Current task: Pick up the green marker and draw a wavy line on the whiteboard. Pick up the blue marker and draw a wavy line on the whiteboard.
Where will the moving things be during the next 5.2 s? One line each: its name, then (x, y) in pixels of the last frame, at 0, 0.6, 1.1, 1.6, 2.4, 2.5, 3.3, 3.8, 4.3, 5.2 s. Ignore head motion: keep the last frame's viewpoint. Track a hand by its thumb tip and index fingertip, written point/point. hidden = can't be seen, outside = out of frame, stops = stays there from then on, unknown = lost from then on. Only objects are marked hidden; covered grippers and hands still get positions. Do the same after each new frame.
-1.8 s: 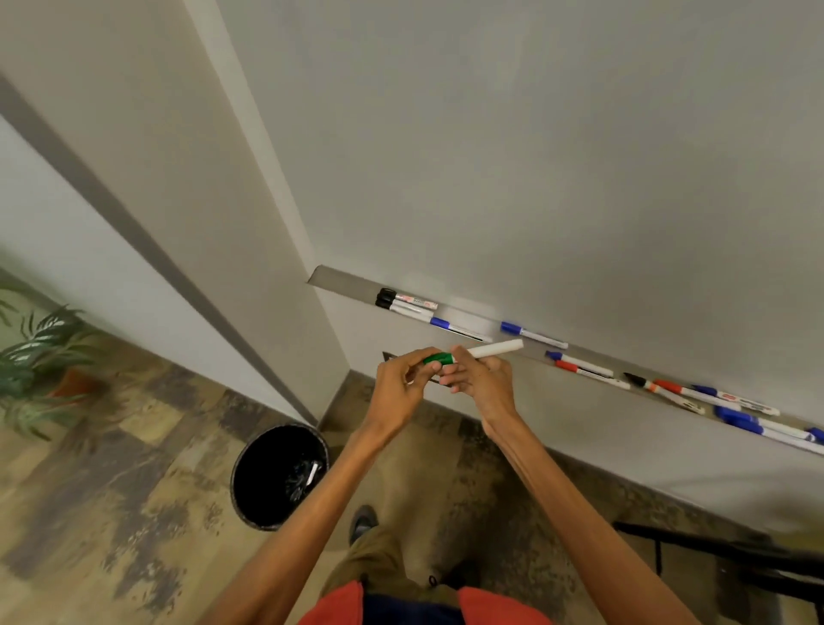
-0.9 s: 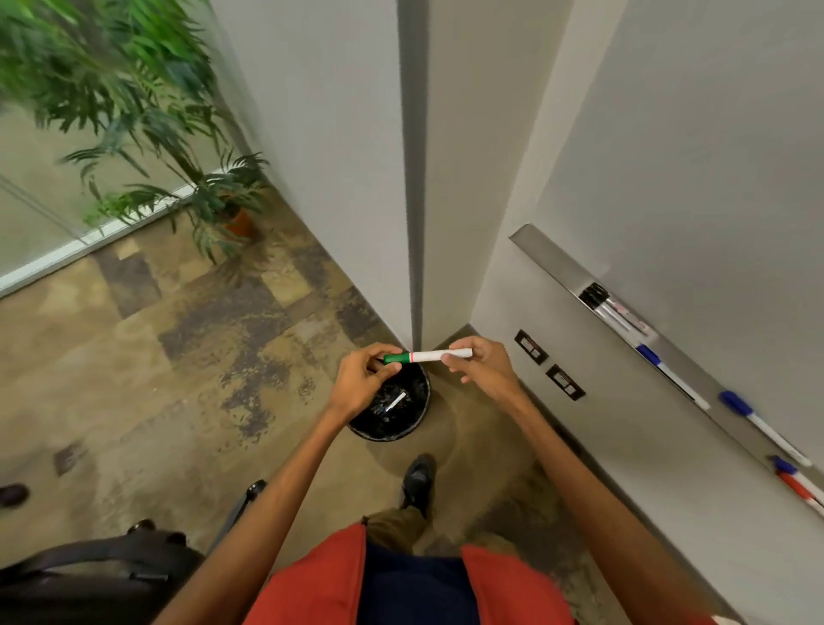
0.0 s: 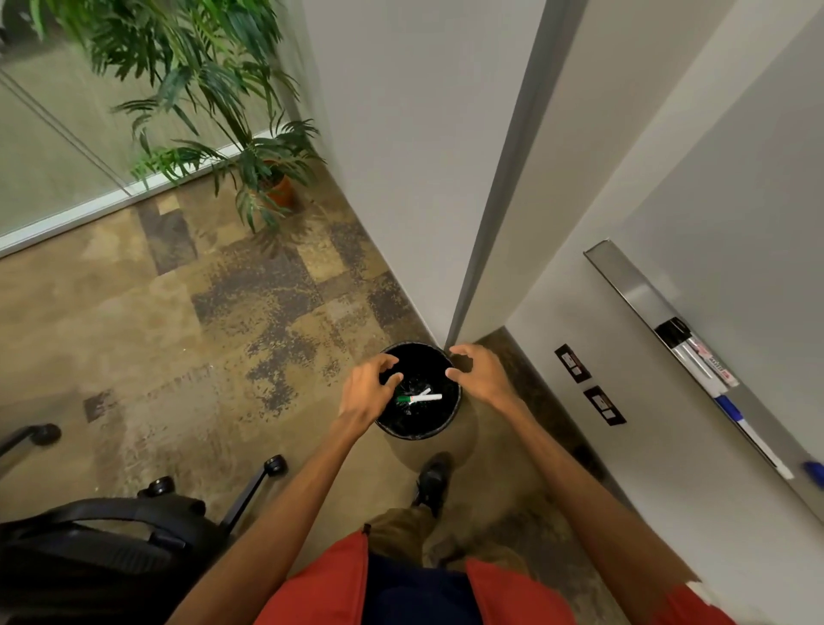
white marker with blue cap: (818, 475) (818, 475) (818, 475) (817, 497) (784, 494) (792, 494) (790, 498) outside outside hidden
blue marker cap: (815, 473) (815, 473) (815, 473) (822, 481) (795, 487) (805, 491) (802, 484) outside outside hidden
left hand: (401, 374)/(394, 360) (511, 360)/(511, 359) (693, 420)/(692, 415) outside (817, 504)/outside outside (818, 492)/outside outside outside unknown
right hand: (446, 372)/(452, 351) (546, 368)/(550, 361) (740, 445)/(741, 438) outside outside outside outside outside unknown

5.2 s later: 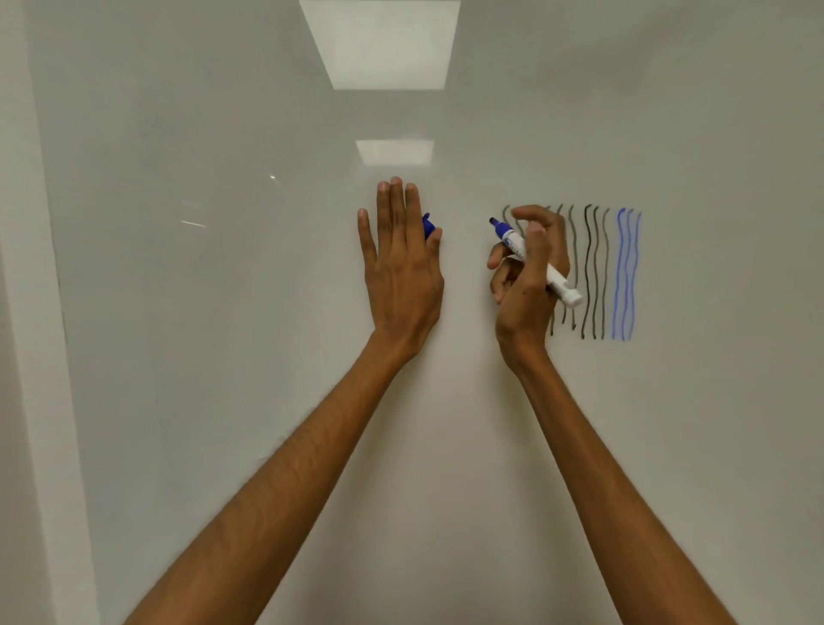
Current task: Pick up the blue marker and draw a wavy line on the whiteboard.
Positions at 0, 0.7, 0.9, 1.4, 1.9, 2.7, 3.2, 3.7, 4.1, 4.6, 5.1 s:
white marker with blue cap: (536, 262) (501, 260) (500, 263) (500, 294) (501, 326) (510, 365) (522, 370) (499, 268) (497, 248) (498, 294) (498, 334)
blue marker cap: (427, 227) (426, 227) (426, 229) (428, 267) (428, 272) (427, 285) (428, 295) stops
left hand: (429, 228)/(399, 189) (424, 233)/(399, 191) (424, 235)/(399, 194) (426, 271)/(405, 230) (426, 275)/(403, 235) (423, 290)/(404, 249) (423, 299)/(404, 259) stops
right hand: (531, 229)/(514, 224) (490, 225)/(499, 241) (484, 234)/(495, 249) (483, 265)/(495, 281) (481, 295)/(495, 310) (484, 328)/(502, 337) (491, 336)/(506, 348) (477, 247)/(491, 243) (481, 232)/(485, 228) (483, 277)/(486, 274) (482, 312)/(485, 310)

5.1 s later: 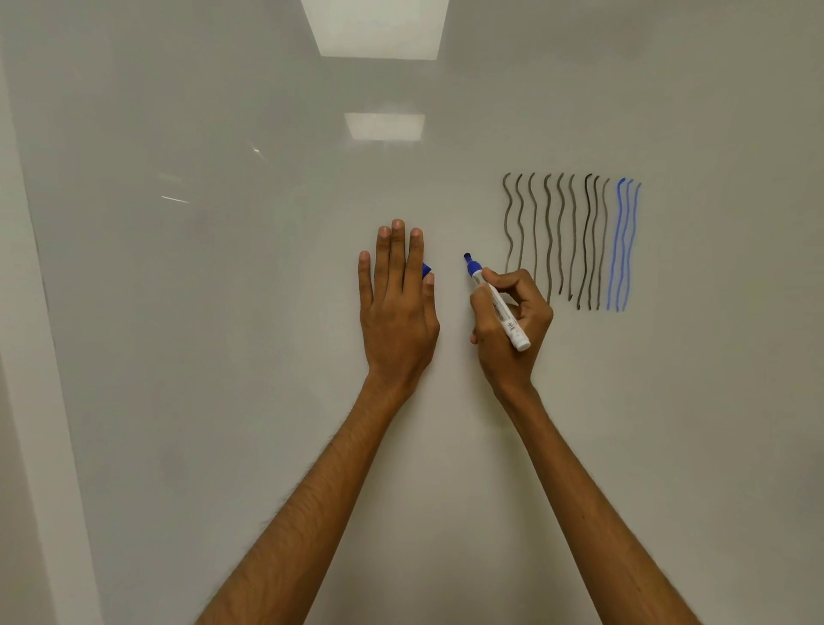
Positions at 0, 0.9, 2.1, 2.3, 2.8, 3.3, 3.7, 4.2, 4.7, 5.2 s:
white marker with blue cap: (497, 303) (507, 340) (494, 517) (495, 552) outside outside outside outside outside hidden
blue marker cap: (426, 269) (427, 275) (421, 536) (425, 579) outside outside outside outside outside hidden
left hand: (426, 270)/(406, 230) (422, 280)/(408, 244) (431, 541)/(434, 516) (434, 586)/(438, 562) outside outside outside outside outside unknown
right hand: (481, 280)/(484, 279) (493, 317)/(491, 323) (475, 512)/(463, 520) (474, 551)/(465, 556) outside outside outside outside outside outside

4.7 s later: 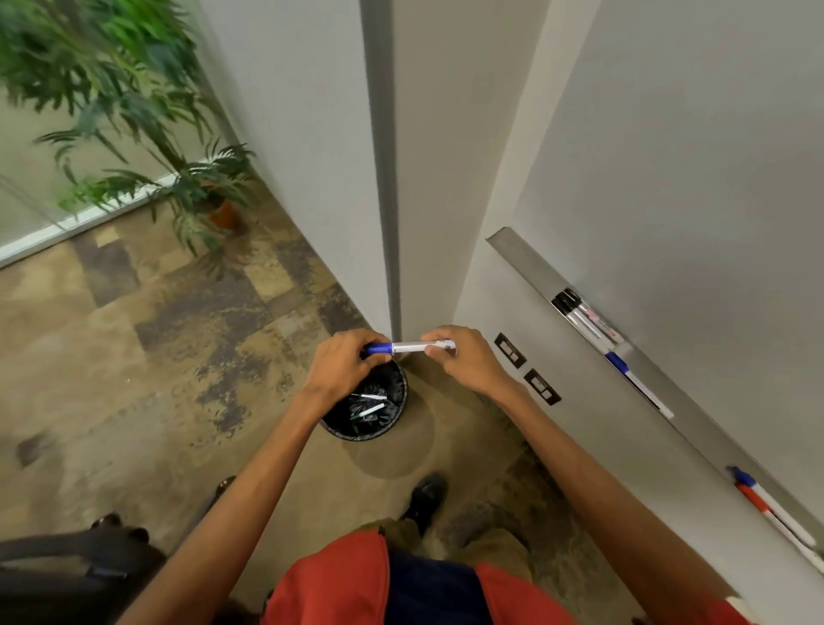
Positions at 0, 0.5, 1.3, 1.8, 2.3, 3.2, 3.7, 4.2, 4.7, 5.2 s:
white marker with blue cap: (409, 347) (354, 366) (339, 369) (355, 406) hidden hidden hidden hidden hidden hidden
blue marker cap: (377, 349) (328, 373) (317, 382) hidden hidden hidden hidden hidden hidden hidden
capless white marker with blue tip: (772, 505) (772, 505) (772, 505) (772, 505) (772, 505) (746, 491) (746, 496) (815, 483) outside outside
left hand: (387, 355)/(389, 345) (331, 384)/(334, 370) (321, 385)/(316, 361) (353, 363)/(350, 346) (470, 346)/(471, 327) (761, 482)/(765, 478) (737, 478)/(753, 483) (786, 463)/(808, 464) outside outside
right hand: (429, 349)/(422, 339) (376, 364)/(369, 359) (355, 372)/(349, 348) (385, 353)/(382, 335) (512, 341)/(515, 327) (795, 512)/(789, 491) (787, 525)/(788, 506) outside outside outside

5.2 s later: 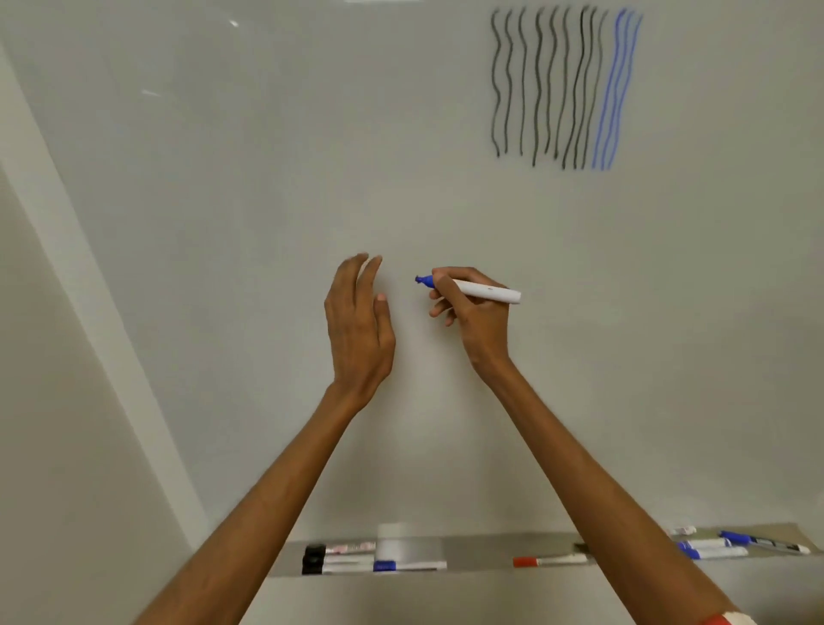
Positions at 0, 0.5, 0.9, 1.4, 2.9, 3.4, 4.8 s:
capless white marker with blue tip: (470, 289) (504, 86) (536, 24) (521, 55) (506, 186) (527, 114) (503, 170)
left hand: (374, 296)/(372, 258) (395, 109)/(370, 45) (410, 91)/(382, 28) (409, 92)/(379, 31) (413, 132)/(388, 77) stops
right hand: (439, 277)/(434, 278) (468, 64)/(472, 60) (496, 3)/(504, 5) (483, 38)/(489, 32) (468, 168)/(477, 162) (493, 92)/(499, 89) (465, 153)/(475, 151)

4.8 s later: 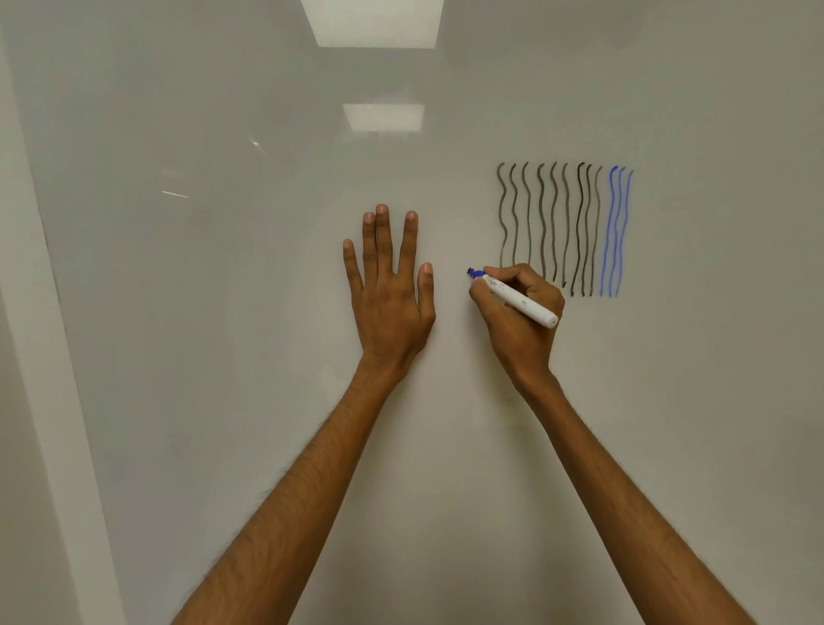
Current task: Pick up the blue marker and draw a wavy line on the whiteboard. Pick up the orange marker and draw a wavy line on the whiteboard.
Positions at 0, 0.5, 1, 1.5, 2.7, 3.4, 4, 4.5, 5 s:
capless white marker with blue tip: (514, 298) (511, 311) (516, 325) (478, 419) outside outside outside hidden hidden
left hand: (422, 262)/(400, 215) (421, 265)/(400, 218) (420, 273)/(404, 228) (454, 421)/(449, 383) outside outside outside outside outside
right hand: (474, 282)/(485, 280) (471, 296)/(483, 294) (477, 311)/(481, 307) (470, 394)/(450, 400) outside outside outside outside outside

